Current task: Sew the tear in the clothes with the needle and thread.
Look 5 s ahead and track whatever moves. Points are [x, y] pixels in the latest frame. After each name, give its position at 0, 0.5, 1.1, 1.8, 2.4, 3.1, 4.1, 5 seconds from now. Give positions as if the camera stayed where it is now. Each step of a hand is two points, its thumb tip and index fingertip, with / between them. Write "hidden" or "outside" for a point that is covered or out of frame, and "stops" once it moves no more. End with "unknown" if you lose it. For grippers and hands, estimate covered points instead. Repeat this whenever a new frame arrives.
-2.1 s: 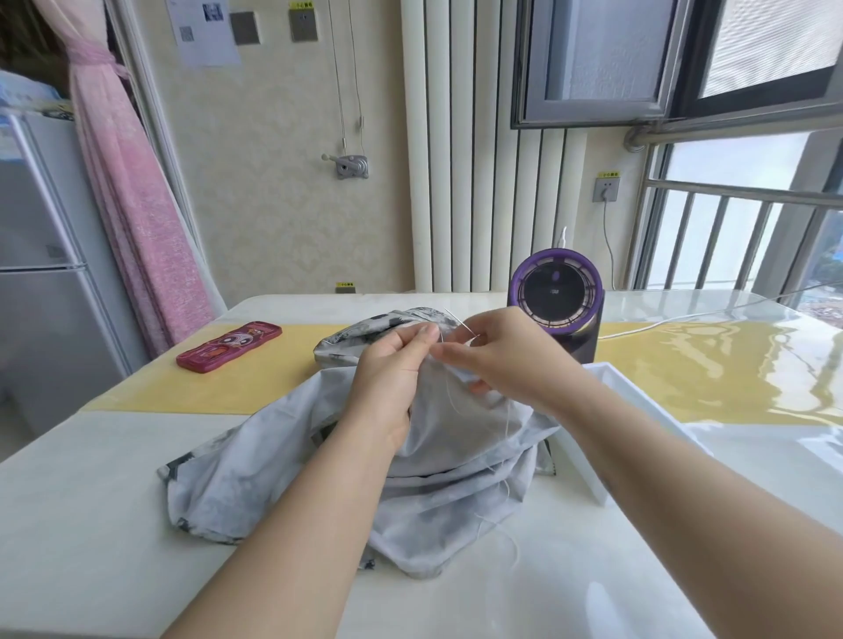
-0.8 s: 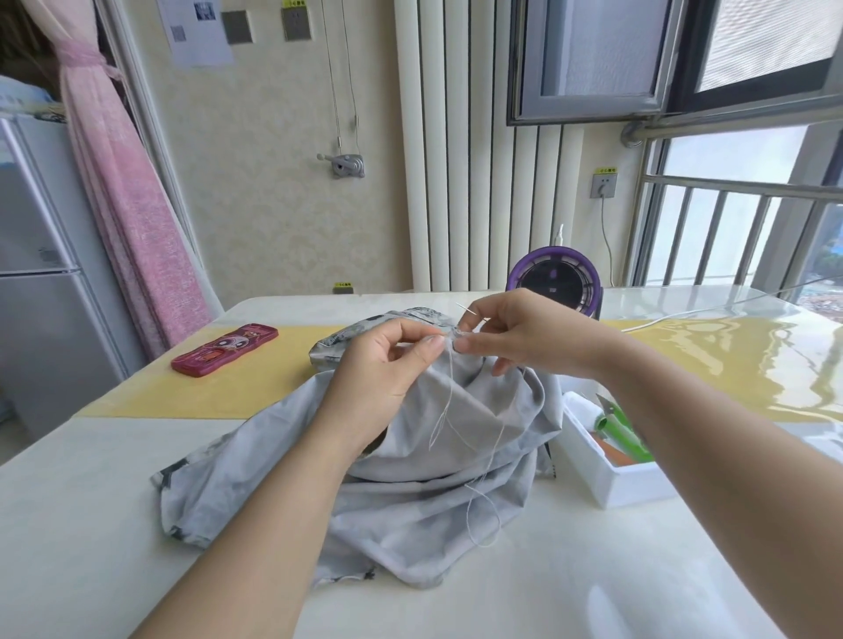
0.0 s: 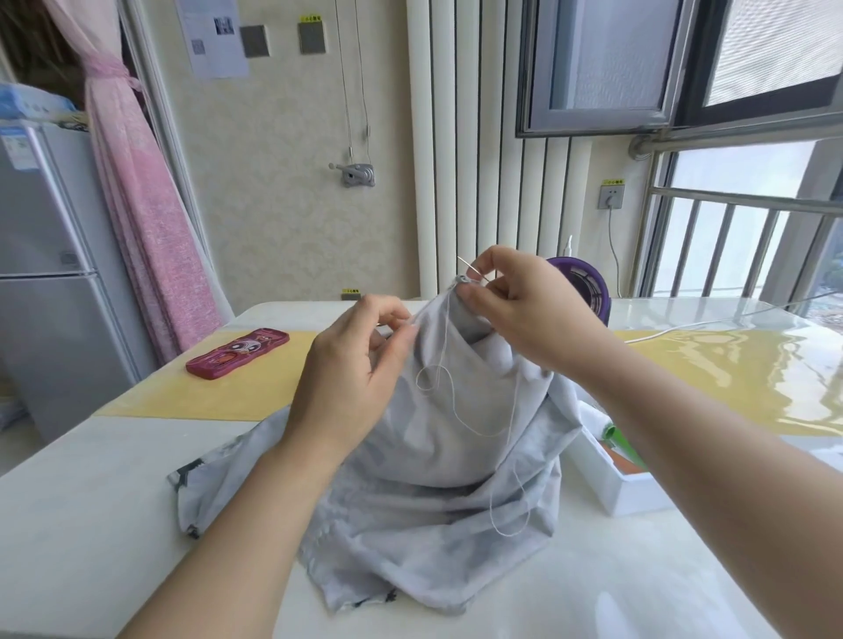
grey patterned garment: [421, 448] [421, 449] [423, 449] [412, 446] [381, 470] [406, 471] [388, 478] [389, 476]
sewing needle with white thread: [470, 267] [471, 270] [477, 271] [483, 283] [468, 359] [482, 365] [457, 393] [459, 391]
left hand: [415, 322]/[411, 315] [431, 342]/[405, 349] [382, 350]/[400, 342] [348, 297]/[348, 333] [365, 394]/[354, 395] [467, 378]/[461, 359] [444, 377]/[453, 380] [438, 367]/[447, 369]
right hand: [457, 279]/[472, 292] [458, 283]/[473, 294] [465, 285]/[477, 293] [475, 290]/[480, 296] [471, 370]/[474, 376] [476, 371]/[484, 381] [463, 400]/[461, 409] [470, 398]/[458, 402]

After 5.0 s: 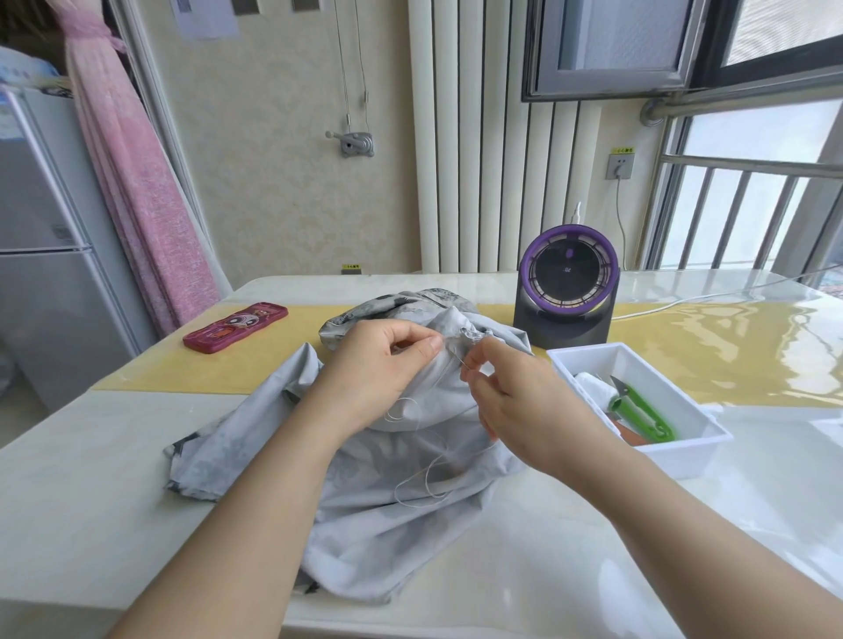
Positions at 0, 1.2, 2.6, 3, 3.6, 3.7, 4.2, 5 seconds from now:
grey patterned garment: [389, 448] [418, 451] [396, 431] [395, 415] [391, 419] [388, 421] [384, 428] [388, 436]
sewing needle with white thread: [461, 361] [448, 337] [444, 287] [466, 266] [470, 268] [488, 254] [459, 268] [460, 284]
left hand: [439, 337]/[449, 339] [441, 334]/[442, 332] [429, 324]/[438, 330] [432, 314]/[442, 325] [427, 315]/[440, 321] [429, 316]/[441, 325] [426, 323]/[437, 334] [449, 336]/[451, 336]
right hand: [473, 368]/[460, 373] [452, 339]/[450, 344] [451, 265]/[448, 272] [474, 266]/[476, 283] [474, 266]/[475, 278] [485, 253]/[489, 260] [479, 266]/[474, 270] [466, 295]/[467, 302]

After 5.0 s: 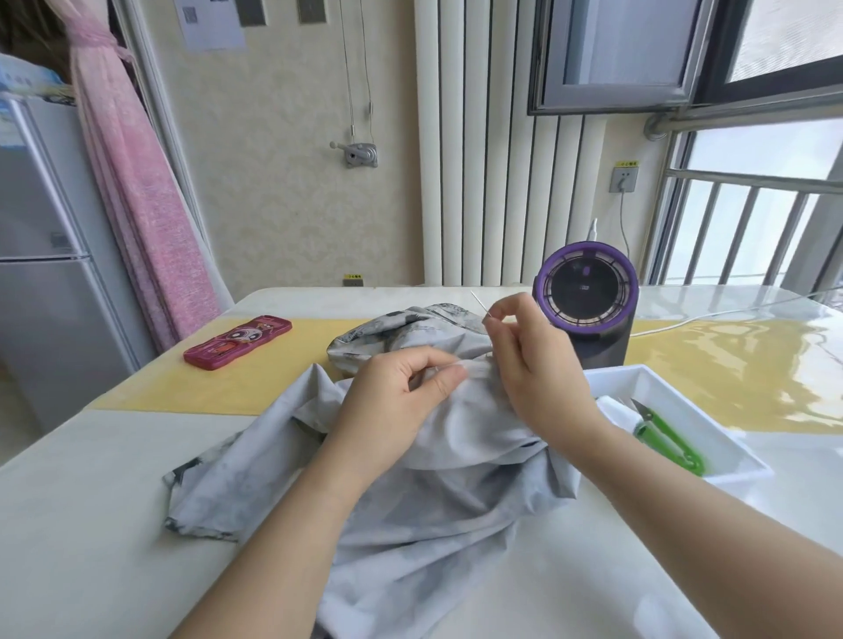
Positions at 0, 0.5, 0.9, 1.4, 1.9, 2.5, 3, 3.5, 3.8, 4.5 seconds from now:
grey patterned garment: [408, 472] [410, 467] [410, 470] [410, 466] [415, 432] [413, 444] [403, 454] stops
sewing needle with white thread: [482, 306] [474, 360] [475, 361] [473, 361] [440, 294] [441, 307] [467, 316] [472, 290] [515, 306] [442, 333]
left hand: [475, 364]/[475, 362] [462, 372]/[468, 380] [463, 371]/[468, 376] [471, 372]/[473, 380] [438, 299]/[451, 302] [438, 323]/[446, 333] [430, 339]/[436, 348] [428, 352]/[434, 368] [419, 346]/[423, 358] [424, 343]/[428, 351]
right hand: [488, 318]/[489, 325] [491, 355]/[479, 359] [493, 356]/[478, 365] [491, 357]/[475, 365] [449, 304]/[440, 297] [449, 279]/[458, 289] [432, 339]/[452, 354] [466, 289]/[482, 299] [470, 338]/[473, 341] [435, 337]/[446, 352]

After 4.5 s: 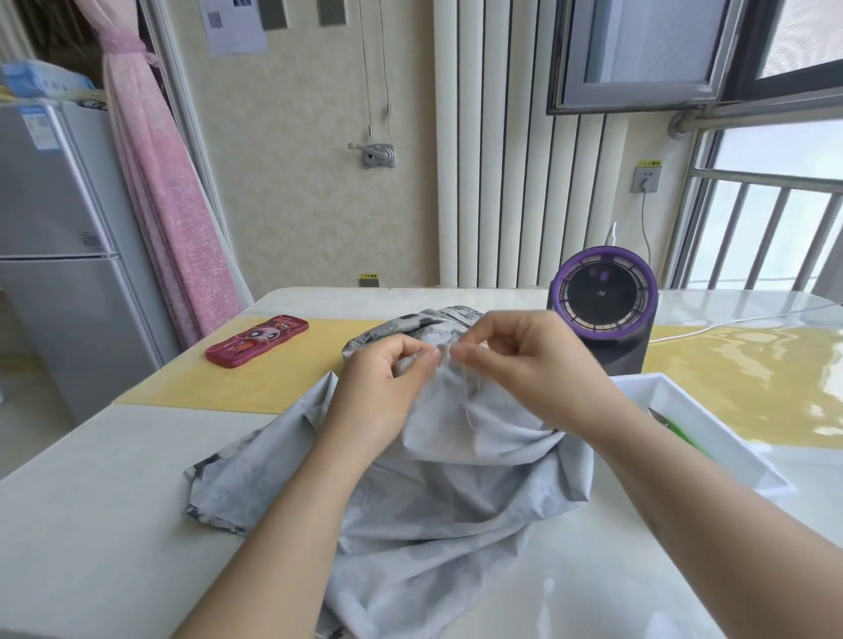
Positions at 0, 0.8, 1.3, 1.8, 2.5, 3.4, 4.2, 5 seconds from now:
sewing needle with white thread: [456, 340] [493, 335] [444, 367] [474, 319] [519, 295] [452, 377] [443, 365] [457, 345]
left hand: [438, 348]/[441, 356] [437, 346]/[440, 356] [435, 346]/[439, 354] [438, 357]/[443, 360] [450, 354]/[455, 358] [445, 354]/[450, 359] [429, 345]/[434, 344] [449, 347]/[455, 344]
right hand: [448, 344]/[460, 359] [450, 374]/[460, 375] [448, 381]/[457, 397] [452, 345]/[457, 336] [525, 301]/[502, 318] [464, 361]/[460, 384] [443, 368]/[447, 378] [452, 324]/[451, 326]

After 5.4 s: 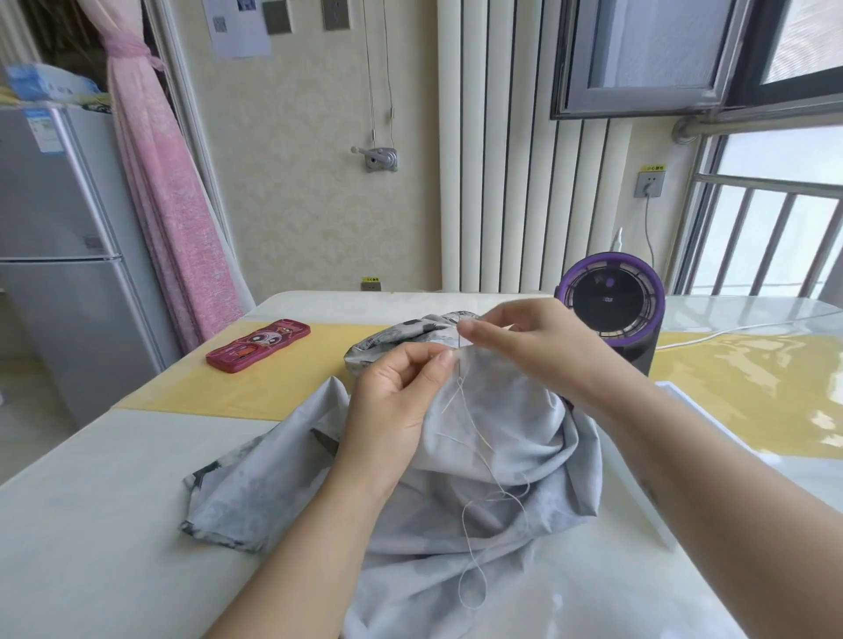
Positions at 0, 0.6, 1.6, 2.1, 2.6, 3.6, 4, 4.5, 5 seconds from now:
sewing needle with white thread: [458, 340] [512, 257] [528, 266] [534, 265] [547, 266] [503, 306] [507, 325] [495, 371] [493, 372]
left hand: [453, 355]/[460, 354] [450, 355]/[457, 356] [447, 353]/[459, 349] [456, 347]/[455, 346] [452, 349]/[457, 347] [481, 383]/[487, 384] [491, 387]/[497, 387] [481, 385]/[489, 388] [480, 385]/[486, 388]
right hand: [450, 320]/[466, 342] [499, 249]/[493, 277] [531, 255]/[536, 260] [546, 268]/[546, 284] [565, 268]/[563, 281] [508, 312]/[519, 329] [513, 328]/[522, 339] [515, 359]/[498, 372] [515, 360]/[492, 375]

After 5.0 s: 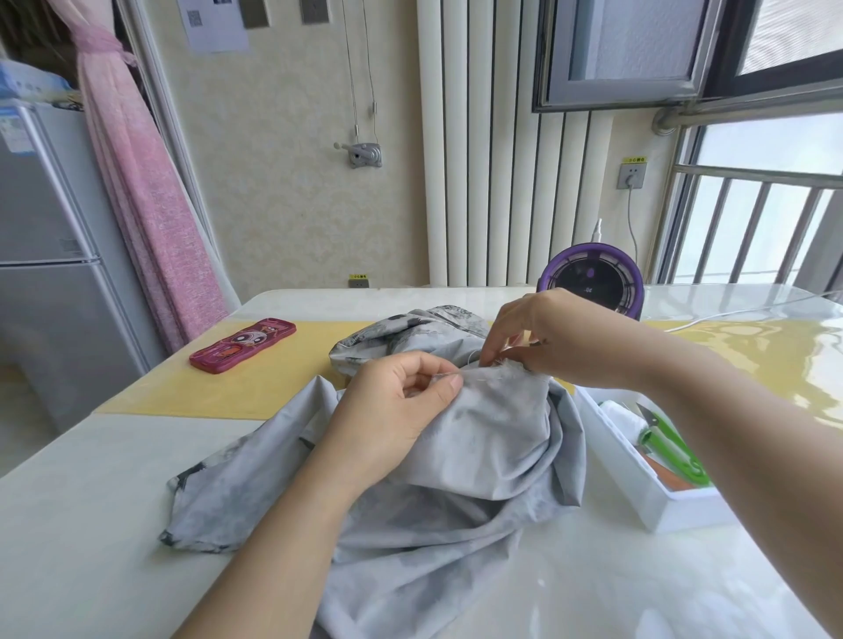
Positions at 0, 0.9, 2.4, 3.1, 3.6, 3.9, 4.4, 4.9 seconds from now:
sewing needle with white thread: [474, 364] [423, 375] [487, 252] [455, 336] [498, 259] [466, 330] [472, 286] [461, 331]
left hand: [461, 377]/[467, 379] [448, 364]/[457, 359] [418, 352]/[426, 354] [431, 353]/[437, 355] [433, 352]/[438, 356] stops
right hand: [495, 352]/[473, 367] [464, 341]/[444, 328] [491, 234]/[504, 245] [419, 351]/[445, 371] [488, 244]/[512, 263] [444, 362]/[455, 371] [485, 265]/[496, 280] [430, 353]/[450, 368]

